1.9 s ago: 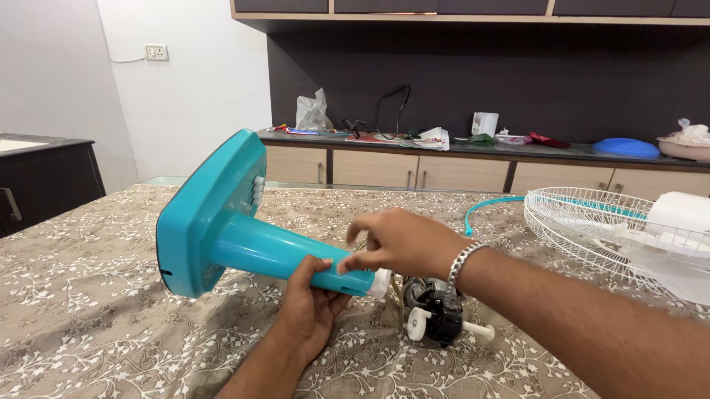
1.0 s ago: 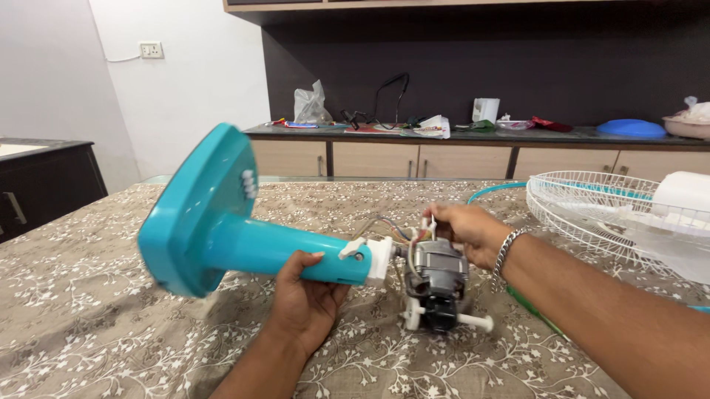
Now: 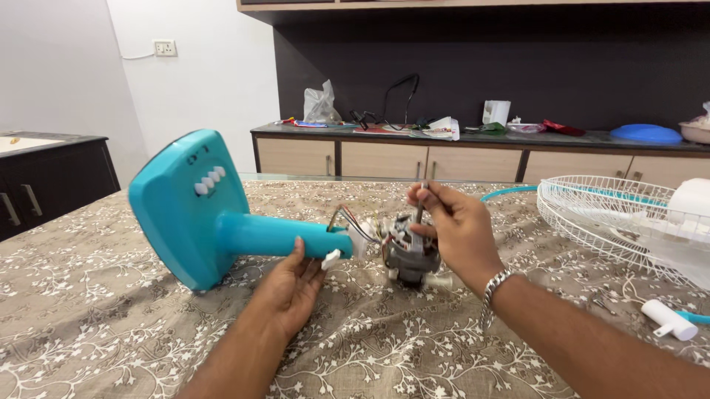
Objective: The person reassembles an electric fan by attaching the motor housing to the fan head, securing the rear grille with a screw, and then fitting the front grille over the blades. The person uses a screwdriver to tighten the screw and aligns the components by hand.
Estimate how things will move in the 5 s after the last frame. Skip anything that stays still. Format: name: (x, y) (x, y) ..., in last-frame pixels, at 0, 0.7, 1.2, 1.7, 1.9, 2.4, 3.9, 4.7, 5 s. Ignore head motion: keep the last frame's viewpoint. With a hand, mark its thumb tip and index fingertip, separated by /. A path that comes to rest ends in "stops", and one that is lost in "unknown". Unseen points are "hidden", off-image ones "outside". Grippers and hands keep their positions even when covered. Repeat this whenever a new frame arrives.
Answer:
teal table fan body with motor: (250, 234) (248, 241) (251, 239) (244, 242) (233, 246) (215, 265) (213, 263) stops
round white slotted motor cover: hidden hidden hidden hidden hidden hidden (548, 94) (418, 217) (417, 238)
left hand: (297, 239)/(314, 242) (401, 256)/(383, 221) (391, 307)/(361, 308) (414, 300)/(415, 225) (419, 305)/(414, 233) (419, 302)/(412, 231) (422, 304)/(405, 231) (420, 299)/(403, 234) (417, 297)/(401, 234)
right hand: (421, 195)/(408, 189) (419, 205)/(405, 203) (426, 213)/(411, 210) (429, 234)/(412, 225) (437, 235)/(420, 226) (605, 151)/(621, 160) (592, 104)/(578, 91) (454, 242)/(436, 216) (450, 271)/(427, 248)

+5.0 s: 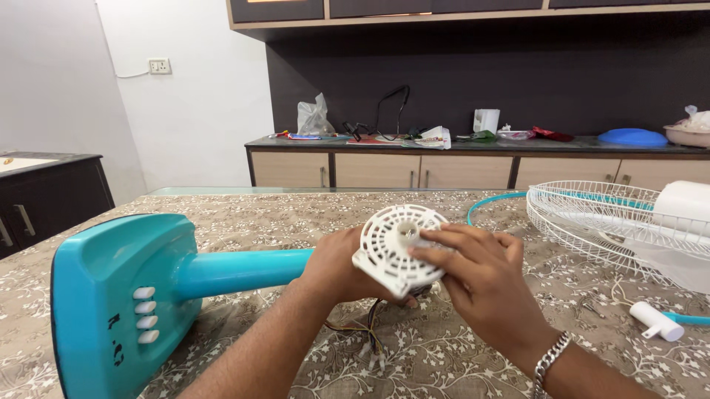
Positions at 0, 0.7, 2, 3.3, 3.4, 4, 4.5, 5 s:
round white slotted motor cover: (404, 246) (401, 260) (403, 265) (403, 271) (405, 273) (411, 273) stops
left hand: (407, 303)/(391, 242) (380, 289)/(387, 250) (336, 315)/(339, 219) (415, 327)/(392, 228) (419, 309)/(399, 231) (414, 285)/(408, 259) (419, 281)/(408, 255) (419, 283)/(403, 261)
right hand: (437, 277)/(413, 256) (413, 247)/(414, 240) (420, 241)/(408, 230) (419, 262)/(413, 249) (418, 261)/(411, 249) (430, 264)/(427, 238) (413, 315)/(423, 281) (412, 310)/(421, 288)

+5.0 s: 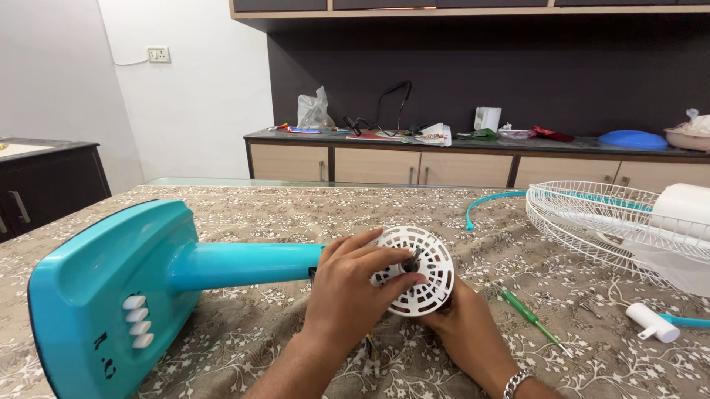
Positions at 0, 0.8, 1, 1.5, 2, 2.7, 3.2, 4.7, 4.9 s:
small metal screw: hidden hidden hidden hidden (543, 301) (543, 282) (466, 232) (408, 250) (408, 248)
right hand: (412, 308)/(421, 287) (414, 314)/(423, 282) (431, 315)/(448, 274) (570, 298)/(574, 293) (545, 306)/(549, 302) (546, 285)/(560, 290) (471, 238)/(476, 240) (418, 258)/(414, 248) (416, 257)/(413, 237)

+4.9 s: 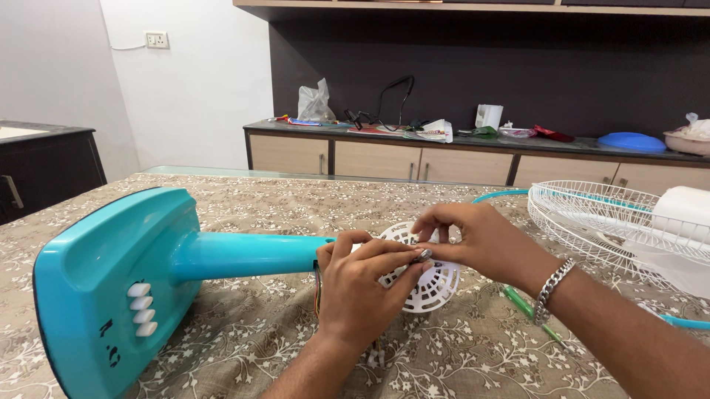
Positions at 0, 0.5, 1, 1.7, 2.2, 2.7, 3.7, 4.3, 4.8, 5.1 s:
green screwdriver: (528, 311) (528, 311) (528, 311) (528, 311) (528, 311) (528, 311) (528, 311) (511, 286) (458, 215) (448, 222)
right hand: (422, 253)/(419, 233) (419, 248)/(418, 237) (424, 256)/(411, 241) (427, 251)/(415, 228) (419, 254)/(413, 242) (419, 252)/(415, 243) (455, 212)/(462, 209) (516, 304)/(529, 316) (461, 213)/(459, 214) (449, 226)/(452, 219)

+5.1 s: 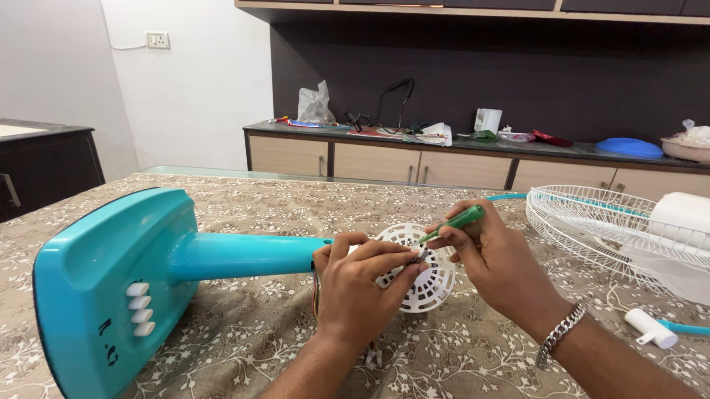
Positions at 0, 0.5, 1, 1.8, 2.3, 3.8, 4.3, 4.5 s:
green screwdriver: (446, 227) (443, 228) (441, 229) (413, 226) (418, 221) (416, 216) stops
left hand: (421, 271)/(414, 259) (419, 272)/(412, 260) (418, 271)/(413, 261) (417, 270)/(412, 259) (417, 270)/(413, 259) (413, 264)/(407, 254) (409, 261)/(404, 251) (409, 260)/(403, 250)
right hand: (446, 230)/(449, 223) (446, 231)/(447, 222) (447, 235)/(447, 224) (413, 237)/(397, 194) (407, 233)/(399, 202) (414, 218)/(402, 182) (411, 206)/(396, 180) (403, 214)/(391, 188)

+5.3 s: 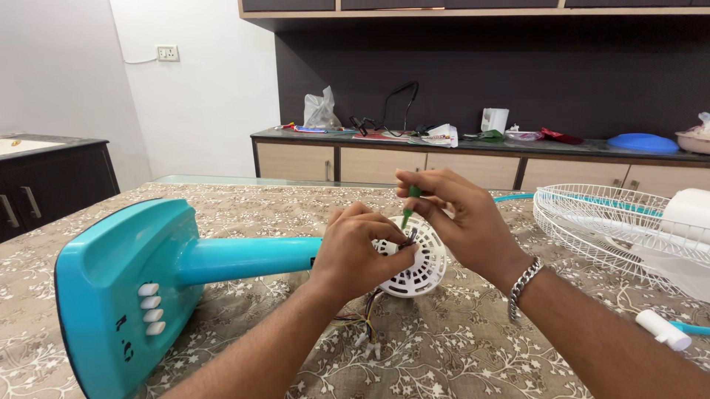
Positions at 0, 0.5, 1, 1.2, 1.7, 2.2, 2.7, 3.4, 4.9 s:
green screwdriver: (407, 212) (416, 211) (427, 207) (426, 209) (418, 212) (419, 209) (418, 210) (416, 207) (483, 179)
left hand: (409, 254)/(405, 247) (411, 252)/(404, 245) (412, 251)/(404, 243) (411, 250)/(404, 242) (411, 250)/(403, 244) (412, 251)/(403, 245) (412, 250)/(403, 244) (411, 249)/(403, 242) (410, 247)/(404, 232)
right hand: (410, 207)/(397, 175) (418, 207)/(416, 181) (429, 199)/(429, 201) (430, 202)/(425, 199) (423, 212)/(404, 193) (430, 205)/(415, 186) (427, 208)/(413, 191) (428, 202)/(406, 177) (490, 161)/(479, 164)

